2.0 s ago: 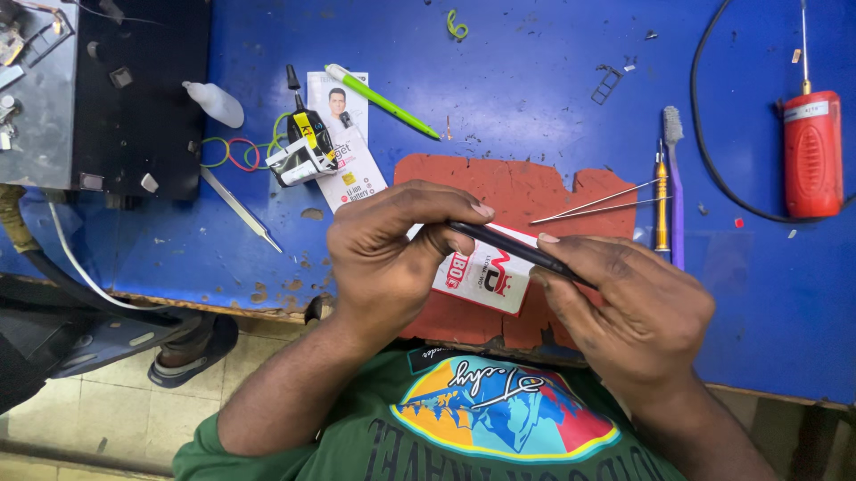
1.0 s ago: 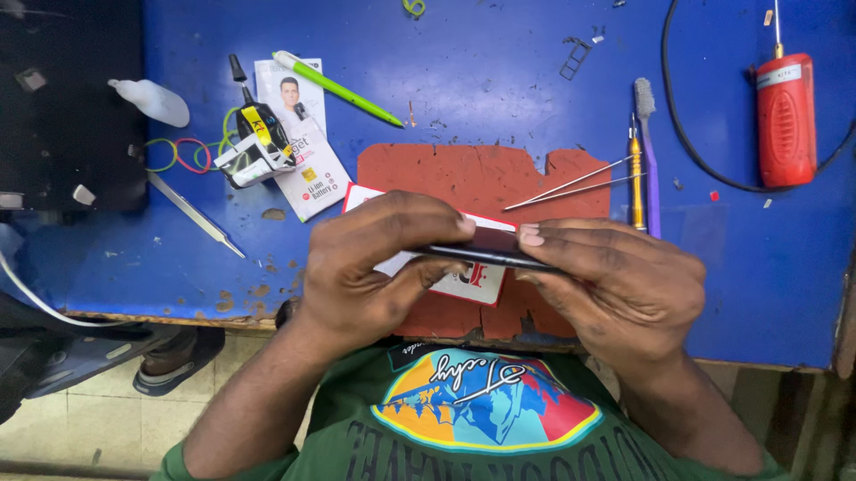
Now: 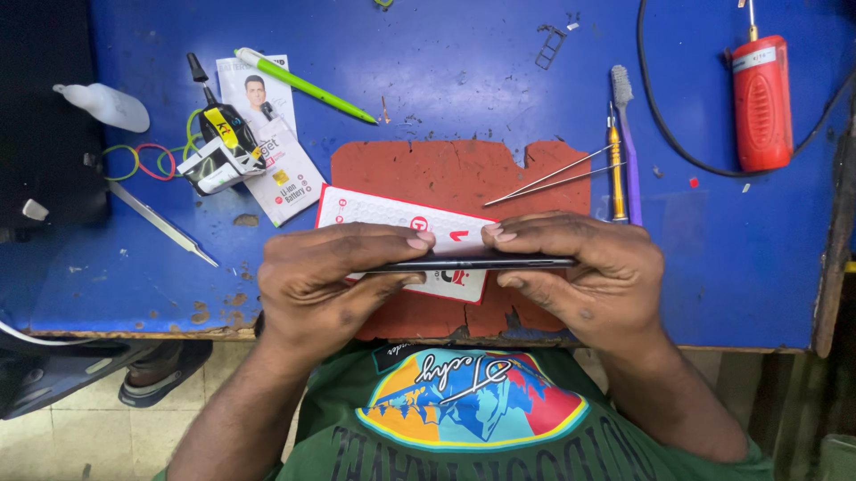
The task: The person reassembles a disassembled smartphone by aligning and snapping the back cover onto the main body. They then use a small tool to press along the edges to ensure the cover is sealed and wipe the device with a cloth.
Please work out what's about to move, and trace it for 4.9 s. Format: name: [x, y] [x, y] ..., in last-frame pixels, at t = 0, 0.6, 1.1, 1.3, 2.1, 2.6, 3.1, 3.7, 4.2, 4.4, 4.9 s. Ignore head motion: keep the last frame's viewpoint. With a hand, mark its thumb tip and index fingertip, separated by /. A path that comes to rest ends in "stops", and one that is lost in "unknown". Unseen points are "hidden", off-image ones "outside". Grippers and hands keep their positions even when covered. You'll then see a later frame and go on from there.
black smartphone: [468, 265] [471, 274] [380, 192] [368, 188] [394, 191] [413, 238] [418, 244] [417, 242] [414, 244] [408, 247] [393, 254]
black SIM card tray: [550, 47] [550, 47] [550, 47] [564, 58] [630, 111] [601, 200] [563, 202] [525, 226] hidden hidden hidden
left hand: [412, 272]/[412, 242] [417, 302]/[436, 262] [312, 214]/[332, 184] [291, 208]/[324, 175] [358, 228]/[352, 180] [367, 258]/[376, 234] [374, 258]/[387, 233] [386, 255]/[395, 228] [383, 258]/[394, 231] [382, 260]/[394, 234] [377, 270]/[383, 240]
right hand: [506, 274]/[511, 238] [526, 276]/[523, 248] [575, 63]/[562, 54] [565, 61]/[548, 46] [624, 122]/[647, 98] [610, 207]/[620, 185] [589, 199]/[589, 165] [538, 216]/[564, 210] [516, 220]/[537, 220] [503, 236]/[518, 231] [485, 263]/[489, 238]

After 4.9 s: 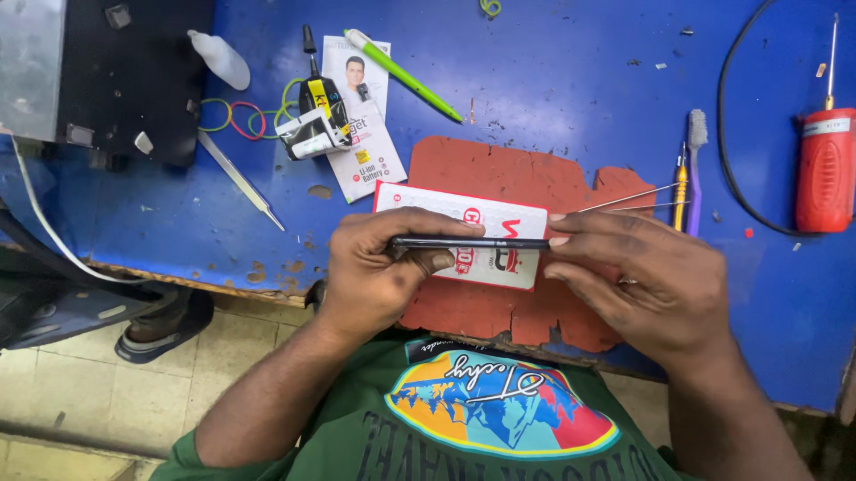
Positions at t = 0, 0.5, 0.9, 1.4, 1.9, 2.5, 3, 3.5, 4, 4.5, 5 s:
black smartphone: [471, 243] [498, 260] [502, 267] [504, 267] [507, 259] [513, 262] [563, 251] [559, 273] [538, 278] [536, 265] [519, 266]
left hand: [447, 257]/[467, 229] [433, 263]/[471, 241] [457, 267]/[479, 249] [461, 274]/[486, 243] [464, 264]/[474, 237] [458, 263]/[479, 233] [521, 245]/[539, 224] [508, 261]/[534, 243] [461, 320]/[476, 181] [505, 336]/[494, 202] [498, 331]/[495, 206]
right hand: [557, 266]/[569, 242] [564, 269]/[571, 239] [550, 276]/[557, 247] [559, 280]/[565, 247] [564, 274]/[569, 238] [565, 284]/[583, 254] [561, 268]/[592, 229] [556, 272]/[579, 247] [557, 282]/[553, 275] [542, 286]/[541, 254] [509, 317]/[495, 262]

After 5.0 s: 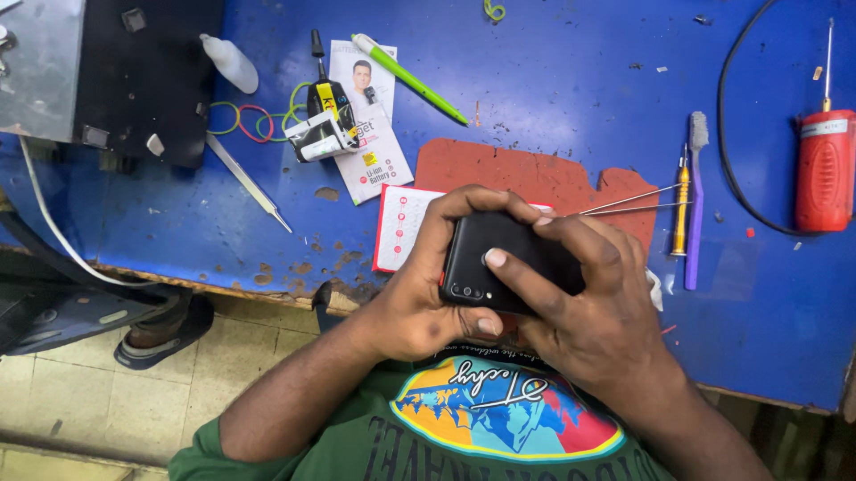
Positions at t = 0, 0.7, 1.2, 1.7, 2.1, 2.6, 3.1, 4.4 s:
black smartphone: [522, 265] [521, 251] [522, 280] [505, 269] [490, 266] [490, 257] [507, 280] [527, 250]
left hand: [502, 329]/[498, 205] [508, 319]/[490, 179] [496, 285]/[506, 257] [497, 281]/[503, 256] [501, 284]/[503, 258] [505, 279]/[506, 252] [500, 296]/[495, 266] [453, 244]/[466, 214]
right hand: [511, 316]/[498, 261] [556, 289]/[551, 266] [566, 296]/[556, 258] [551, 296]/[542, 267] [539, 307]/[537, 263] [535, 316]/[520, 253] [556, 291]/[561, 265] [577, 269]/[591, 236]

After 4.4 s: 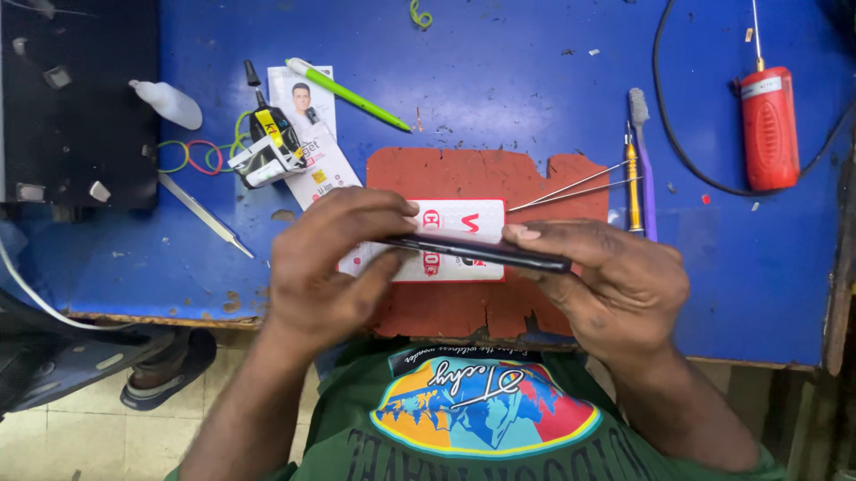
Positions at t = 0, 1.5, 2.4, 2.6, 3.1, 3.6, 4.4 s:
black smartphone: [471, 250] [260, 314] [502, 270] [505, 264] [488, 258] [434, 252] [483, 240]
black glue tube with yellow label: [269, 144] [357, 139] [585, 216] [602, 217] [603, 205] [653, 179] [675, 245]
small black glue cap: [251, 73] [264, 174] [490, 213] [515, 227] [502, 202] [491, 183] [439, 162]
left hand: [400, 252]/[404, 222] [289, 321]/[283, 281] [509, 307]/[520, 273] [519, 284]/[530, 242] [517, 264]/[523, 244] [461, 216]/[472, 183] [509, 257]/[527, 216]
right hand: [523, 263]/[529, 229] [362, 139]/[357, 63] [592, 223]/[652, 204] [602, 219]/[652, 184] [609, 209]/[629, 192] [649, 184]/[672, 173] [631, 237]/[679, 215]

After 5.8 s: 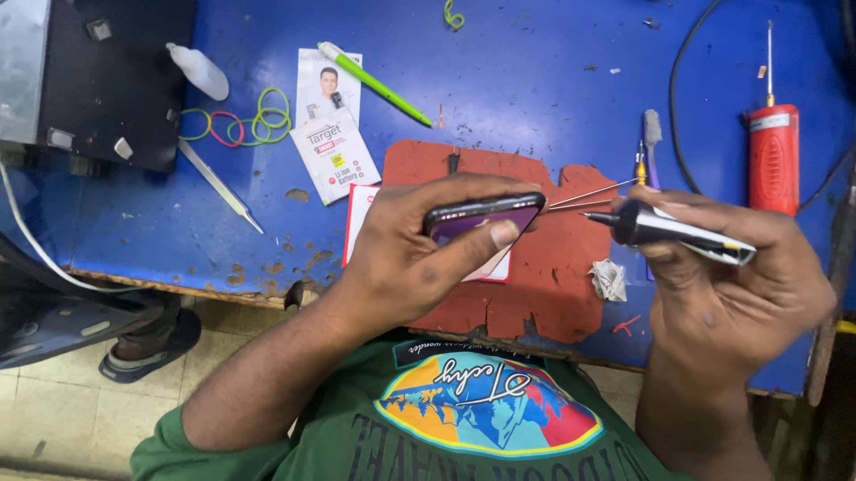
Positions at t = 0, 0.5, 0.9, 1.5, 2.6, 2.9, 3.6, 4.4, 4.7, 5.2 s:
black smartphone: [484, 218] [489, 236] [493, 237] [496, 238] [510, 245] [509, 245] [509, 247] [500, 246] [495, 246] [492, 243]
black glue tube with yellow label: [675, 232] [648, 262] [642, 261] [626, 269] [553, 302] [560, 302] [564, 301] [605, 288] [616, 285] [631, 280]
left hand: [506, 235]/[520, 192] [511, 250]/[528, 205] [511, 254]/[531, 210] [515, 256]/[534, 212] [501, 275]/[542, 216] [511, 271]/[541, 217] [512, 273]/[544, 217] [513, 266]/[536, 219] stops
right hand: [650, 238]/[681, 226] [618, 260]/[661, 237] [615, 257]/[655, 240] [597, 253]/[635, 235] [547, 278]/[563, 263] [561, 287]/[570, 264] [567, 291]/[574, 262] [606, 266]/[618, 244] [606, 257]/[630, 241] [613, 253]/[641, 242]

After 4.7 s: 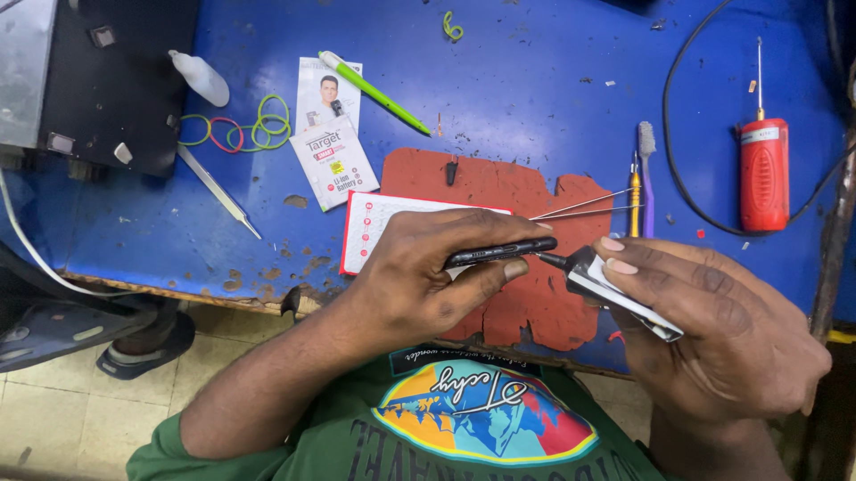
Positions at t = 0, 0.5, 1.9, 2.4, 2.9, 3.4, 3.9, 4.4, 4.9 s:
black smartphone: [499, 253] [496, 250] [400, 236] [380, 222] [379, 228] [389, 229] [412, 241] [425, 241] [438, 240]
black glue tube with yellow label: [618, 291] [635, 286] [561, 186] stops
white tissue piece: hidden hidden hidden hidden outside outside [405, 257] [388, 246] [447, 226]
left hand: [519, 269]/[540, 224] [514, 269]/[535, 222] [420, 224]/[433, 183] [395, 205]/[415, 175] [390, 221]/[410, 192] [402, 222]/[424, 190] [465, 257]/[484, 213] [452, 265]/[463, 245] [467, 253]/[479, 224]
right hand: [608, 263]/[632, 249] [615, 260]/[643, 249] [552, 118]/[566, 81] outside outside outside [449, 290]/[436, 271] [427, 283]/[387, 249] [462, 254]/[450, 235]

